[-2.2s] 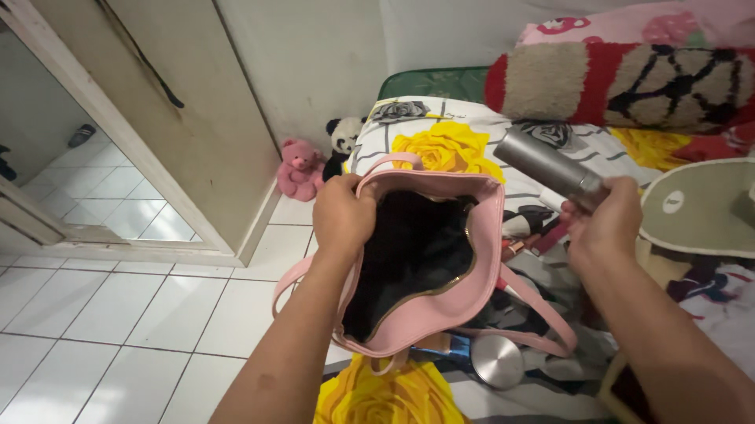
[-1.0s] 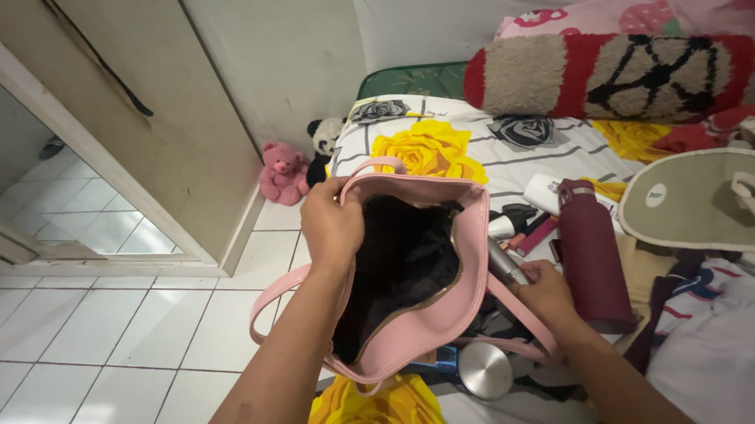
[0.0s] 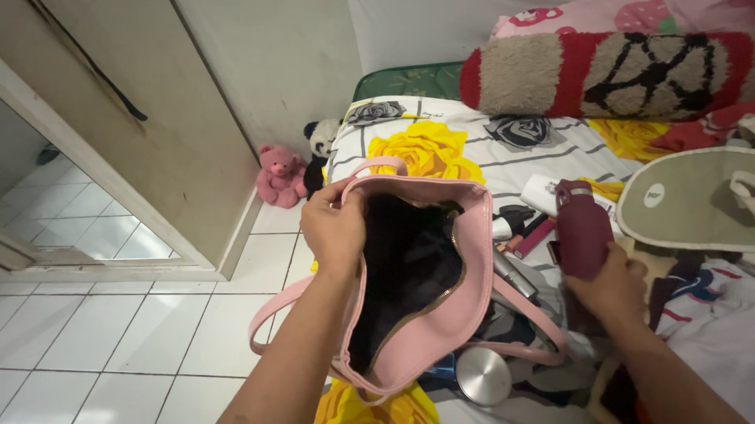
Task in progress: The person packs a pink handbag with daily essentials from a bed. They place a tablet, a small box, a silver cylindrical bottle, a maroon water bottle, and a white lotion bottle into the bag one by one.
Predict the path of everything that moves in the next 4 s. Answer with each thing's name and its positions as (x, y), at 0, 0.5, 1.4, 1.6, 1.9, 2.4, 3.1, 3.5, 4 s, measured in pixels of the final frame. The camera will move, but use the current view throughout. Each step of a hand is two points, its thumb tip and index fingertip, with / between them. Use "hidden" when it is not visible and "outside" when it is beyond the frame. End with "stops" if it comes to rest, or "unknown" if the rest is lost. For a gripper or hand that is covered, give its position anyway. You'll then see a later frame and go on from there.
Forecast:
pink handbag: (413, 280) (416, 281) (409, 276) (406, 277) (404, 280) (399, 276) (384, 268) (378, 264) (369, 262)
maroon water bottle: (585, 250) (586, 246) (603, 187) (592, 175) (571, 160) (538, 158) (478, 199) (452, 234) (438, 266)
left hand: (357, 188)/(350, 180) (359, 190)/(354, 185) (349, 194)/(336, 191) (342, 193)/(339, 188) (352, 198)/(359, 193) (349, 205)/(359, 194) (330, 230)/(342, 191) (321, 223)/(330, 187) (320, 217)/(327, 189)
right hand: (564, 279)/(613, 241) (564, 290)/(619, 243) (566, 228)/(637, 189) (559, 223)/(627, 180) (539, 218)/(610, 163) (508, 227)/(577, 158) (468, 279)/(511, 189) (453, 307)/(483, 213) (450, 319)/(461, 243)

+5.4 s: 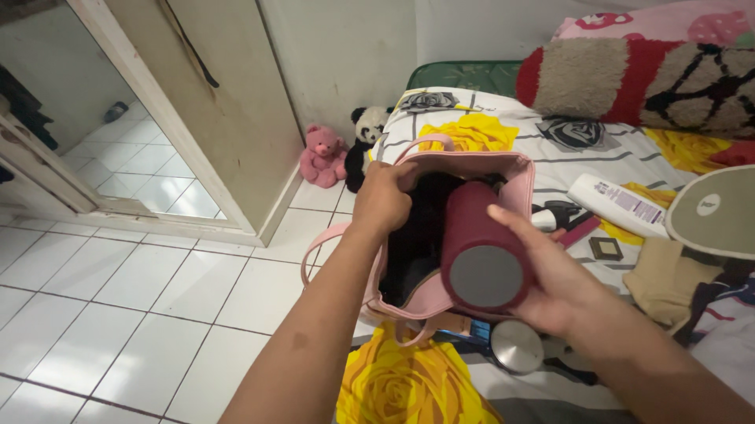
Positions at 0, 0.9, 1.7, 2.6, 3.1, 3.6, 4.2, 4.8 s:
pink handbag: (446, 236) (461, 237) (452, 221) (455, 216) (457, 211) (459, 210) (468, 218) (461, 226)
maroon water bottle: (481, 245) (449, 237) (440, 220) (440, 213) (431, 209) (433, 204) (452, 209) (433, 223)
left hand: (399, 196)/(414, 165) (414, 204)/(437, 173) (392, 193)/(382, 186) (391, 191)/(383, 190) (381, 169)/(374, 172) (389, 166)/(380, 172) (407, 171)/(400, 176) (390, 171)/(381, 181)
right hand: (499, 212)/(474, 226) (449, 205)/(434, 215) (438, 188)/(427, 201) (436, 185)/(427, 197) (418, 191)/(438, 176) (407, 227)/(414, 180) (400, 259)/(402, 214) (467, 311)/(441, 248)

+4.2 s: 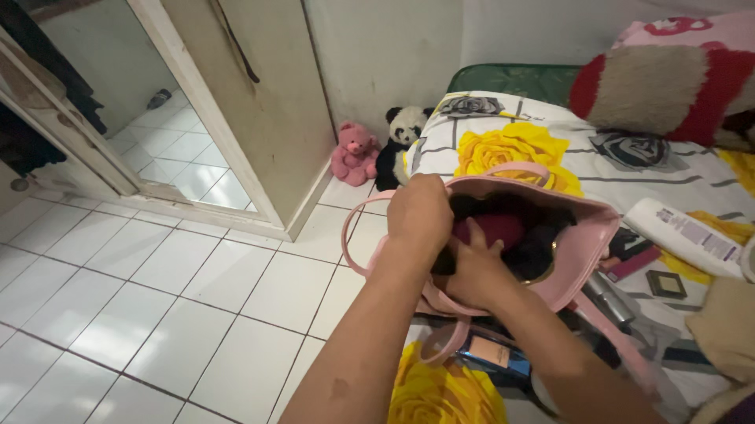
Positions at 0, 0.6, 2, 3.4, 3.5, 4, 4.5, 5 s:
pink handbag: (510, 247) (501, 256) (509, 260) (508, 260) (511, 262) (515, 242) (518, 239) (504, 233)
maroon water bottle: (490, 233) (469, 248) (430, 266) (484, 260) (491, 258) (497, 250) (493, 253) (480, 252)
left hand: (445, 191)/(436, 195) (427, 190)/(415, 199) (400, 230)/(413, 215) (408, 218)/(420, 204) (404, 223)/(416, 205) (418, 199)/(420, 188) (434, 205)/(445, 189) (412, 192)/(417, 188)
right hand: (430, 283)/(435, 234) (501, 350)/(476, 276) (442, 270)/(428, 258) (406, 277)/(398, 263) (417, 276)/(402, 259) (443, 280)/(444, 282) (417, 268)/(414, 258) (443, 269)/(447, 267)

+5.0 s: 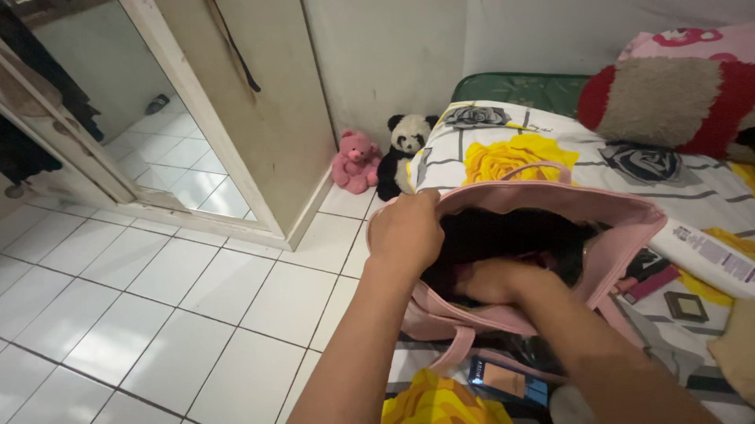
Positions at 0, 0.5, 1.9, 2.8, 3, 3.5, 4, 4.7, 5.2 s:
pink handbag: (528, 261) (545, 269) (545, 291) (527, 282) (524, 278) (504, 272) (500, 272) (482, 259) (479, 256)
maroon water bottle: (495, 271) (510, 270) (531, 285) (531, 285) (531, 285) (531, 285) (531, 285) (531, 285) hidden
left hand: (428, 216)/(432, 210) (456, 231)/(461, 223) (469, 230)/(466, 225) (466, 216)/(470, 195) (483, 205)/(485, 182) (513, 223)/(515, 180) (691, 237)/(690, 193) (642, 228)/(646, 182) (636, 225)/(631, 205)
right hand: (457, 291)/(460, 287) (451, 289)/(468, 278) (502, 378)/(481, 327) (549, 364)/(514, 304) (578, 321)/(552, 259) (616, 284)/(610, 231) (687, 250)/(665, 210) (713, 286)/(699, 263) (717, 301)/(709, 280)

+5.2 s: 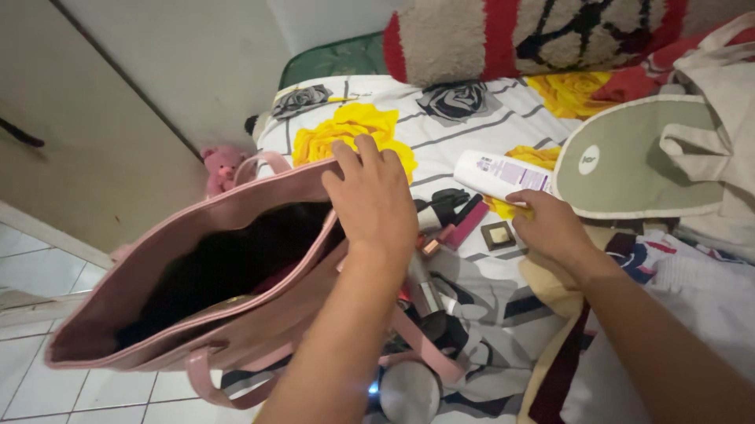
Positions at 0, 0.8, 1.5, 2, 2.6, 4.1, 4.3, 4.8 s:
pink handbag: (230, 277) (223, 272) (212, 279) (212, 274) (219, 270) (230, 275) stops
white lotion pump bottle: (507, 178) (502, 178) (505, 184) (509, 191) (524, 156) (513, 103) (516, 101) (482, 81)
left hand: (390, 181)/(380, 162) (395, 170)/(390, 163) (404, 182)/(395, 169) (409, 176)/(401, 162) (390, 193)/(379, 153) (360, 214)/(374, 175) (352, 231)/(371, 182) (363, 244)/(368, 172)
right hand: (518, 217)/(510, 198) (524, 212)/(514, 195) (528, 228)/(559, 184) (525, 241)/(563, 200) (539, 214)/(587, 161) (496, 150)/(498, 124) (511, 148)/(499, 121) (505, 139)/(469, 102)

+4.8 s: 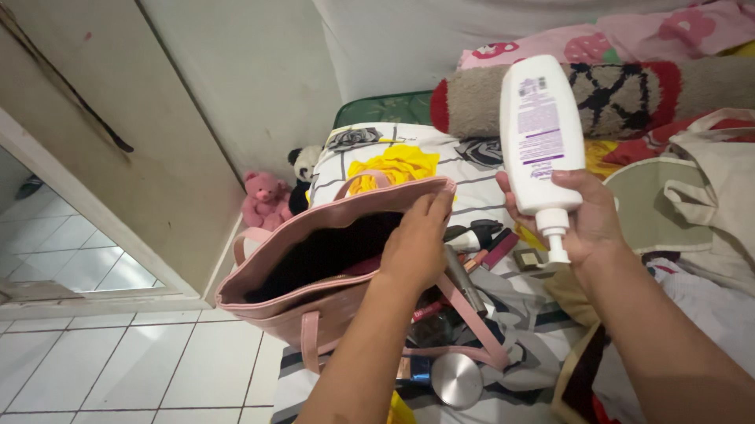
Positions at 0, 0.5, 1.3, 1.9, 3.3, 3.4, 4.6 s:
pink handbag: (335, 261) (335, 259) (328, 276) (328, 276) (328, 276) (328, 276) (346, 276)
white lotion pump bottle: (541, 140) (508, 143) (431, 172) (411, 180) (395, 213) (395, 214) (414, 241)
left hand: (437, 246)/(449, 193) (439, 235)/(435, 195) (425, 194)/(427, 194) (397, 173)/(399, 171) (388, 204)/(391, 201) (389, 211)/(355, 221) (332, 247)/(333, 215)
right hand: (557, 177)/(525, 154) (538, 167)/(493, 151) (448, 219)/(449, 158) (441, 245)/(430, 175) (443, 261)/(423, 178) (441, 259)/(422, 177) (466, 281)/(431, 198)

